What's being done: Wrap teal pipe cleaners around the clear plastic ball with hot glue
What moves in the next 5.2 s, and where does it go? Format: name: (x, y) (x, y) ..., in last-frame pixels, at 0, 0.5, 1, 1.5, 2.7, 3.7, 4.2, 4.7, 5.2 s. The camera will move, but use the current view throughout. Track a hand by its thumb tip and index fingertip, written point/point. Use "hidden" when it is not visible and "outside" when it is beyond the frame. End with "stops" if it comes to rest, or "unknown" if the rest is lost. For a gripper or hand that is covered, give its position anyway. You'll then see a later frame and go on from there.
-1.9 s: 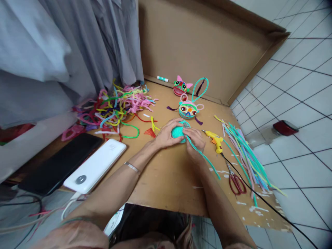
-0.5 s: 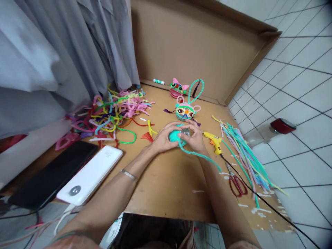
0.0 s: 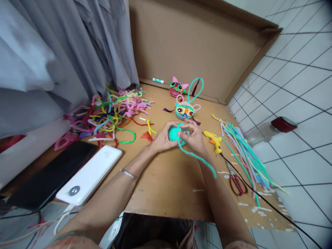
teal pipe cleaner: (196, 156) (195, 158) (196, 158) (198, 156) (197, 157) (199, 143) (205, 127) (201, 119) (196, 121)
right hand: (176, 133)/(180, 128) (176, 132)/(180, 127) (175, 133)/(180, 127) (176, 134)/(180, 127) (175, 135)/(180, 128) (179, 136)/(181, 129) (180, 134)/(180, 134) (181, 135)/(180, 135) (180, 136)/(179, 137)

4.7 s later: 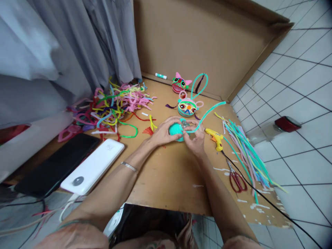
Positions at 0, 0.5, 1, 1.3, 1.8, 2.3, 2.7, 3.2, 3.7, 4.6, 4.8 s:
teal pipe cleaner: (204, 116) (199, 118) (200, 126) (204, 129) (204, 140) (201, 142) (200, 138) (191, 148) (188, 153) (196, 158) (193, 159)

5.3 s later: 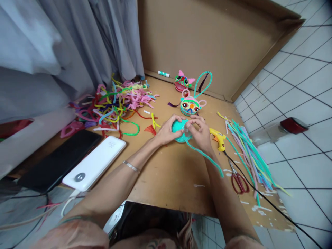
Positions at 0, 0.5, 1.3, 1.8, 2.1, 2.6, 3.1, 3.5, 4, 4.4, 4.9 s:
teal pipe cleaner: (204, 154) (205, 154) (205, 154) (206, 126) (205, 119) (202, 115) (206, 116) (208, 116) (211, 125) (213, 121) (211, 120)
left hand: (183, 132)/(180, 123) (182, 132)/(180, 123) (183, 132)/(183, 123) (181, 129)/(183, 125) (180, 125)/(183, 125) (181, 127)/(183, 125) (183, 133)/(186, 122) (188, 145)/(188, 121) (185, 141)/(187, 122) (185, 143)/(190, 125) (186, 143)/(187, 120)
right hand: (187, 124)/(186, 126) (184, 122)/(183, 125) (194, 125)/(189, 122) (186, 135)/(186, 134) (187, 132)/(186, 134) (187, 132)/(185, 134) (188, 131)/(187, 133) (187, 131)/(186, 132) (184, 132)/(187, 128) (187, 132)/(186, 132) (187, 132)/(185, 132)

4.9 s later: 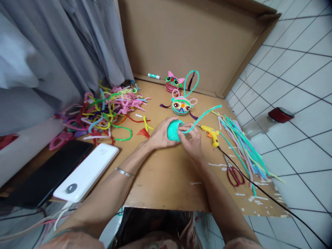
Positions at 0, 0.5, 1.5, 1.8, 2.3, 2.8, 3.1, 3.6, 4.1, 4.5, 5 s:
teal pipe cleaner: (201, 118) (201, 118) (202, 128) (195, 112) (197, 115) (194, 110) (193, 107) (196, 111) (200, 122) stops
yellow hot glue gun: (212, 133) (212, 133) (212, 133) (212, 133) (210, 131) (211, 132) (212, 123) (200, 120) (195, 121) stops
left hand: (179, 142)/(179, 120) (178, 143)/(179, 124) (179, 140)/(179, 123) (177, 137)/(174, 120) (177, 135)/(172, 119) (177, 136)/(171, 119) (177, 136)/(171, 118) (178, 137)/(173, 118) (179, 138)/(177, 120) stops
right hand: (179, 132)/(177, 131) (179, 131)/(176, 131) (176, 133)/(174, 129) (194, 128)/(192, 122) (202, 127)/(202, 121) (205, 132)/(213, 134) (209, 129)/(215, 127) (198, 127)/(205, 124) (194, 127)/(200, 125) stops

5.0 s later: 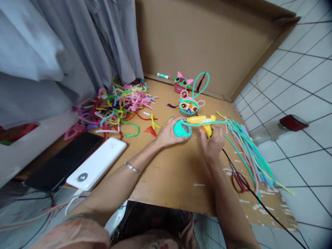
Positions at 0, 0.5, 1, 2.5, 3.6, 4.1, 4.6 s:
teal pipe cleaner: (209, 123) (209, 124) (209, 125) (211, 131) (210, 137) stops
yellow hot glue gun: (203, 122) (204, 121) (204, 121) (205, 122) (205, 122) (216, 127) (216, 133)
right hand: (201, 128)/(207, 126) (203, 129)/(207, 127) (204, 129)/(208, 128) (206, 130)/(209, 127) (205, 129)/(210, 128) (213, 129)/(216, 133) (211, 134)/(218, 132)

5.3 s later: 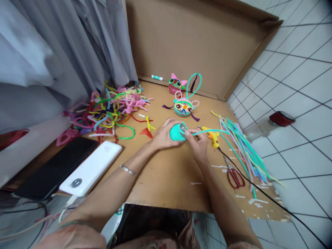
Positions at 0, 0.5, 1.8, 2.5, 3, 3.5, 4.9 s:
left hand: (180, 142)/(182, 124) (181, 143)/(182, 125) (178, 130)/(182, 125) (179, 130)/(181, 124) (178, 130)/(180, 126) (179, 130)/(181, 128) (178, 130)/(178, 130)

